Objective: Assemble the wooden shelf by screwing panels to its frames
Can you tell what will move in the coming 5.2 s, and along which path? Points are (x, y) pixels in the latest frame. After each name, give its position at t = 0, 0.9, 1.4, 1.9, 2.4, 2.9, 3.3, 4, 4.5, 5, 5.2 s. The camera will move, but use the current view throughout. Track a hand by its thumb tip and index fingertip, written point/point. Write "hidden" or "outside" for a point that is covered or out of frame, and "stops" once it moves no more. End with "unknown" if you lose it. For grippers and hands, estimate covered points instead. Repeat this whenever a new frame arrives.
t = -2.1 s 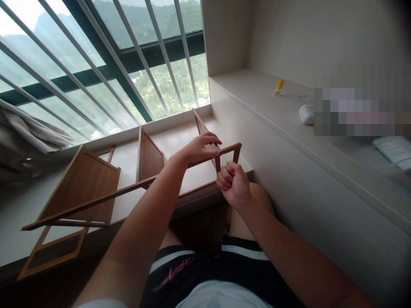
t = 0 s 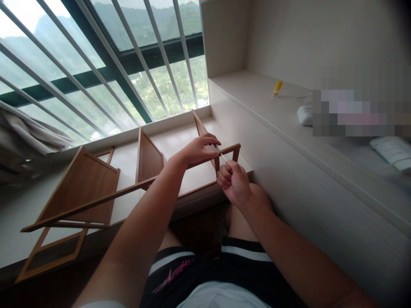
right hand: (228, 162)/(233, 174) (227, 160)/(234, 172) (225, 161)/(232, 174) (224, 167)/(231, 174) (226, 163)/(234, 173) (225, 166)/(232, 178) (221, 166)/(230, 175) (223, 165)/(231, 173) (225, 169)/(231, 174) (224, 167)/(230, 172) (223, 163)/(232, 171)

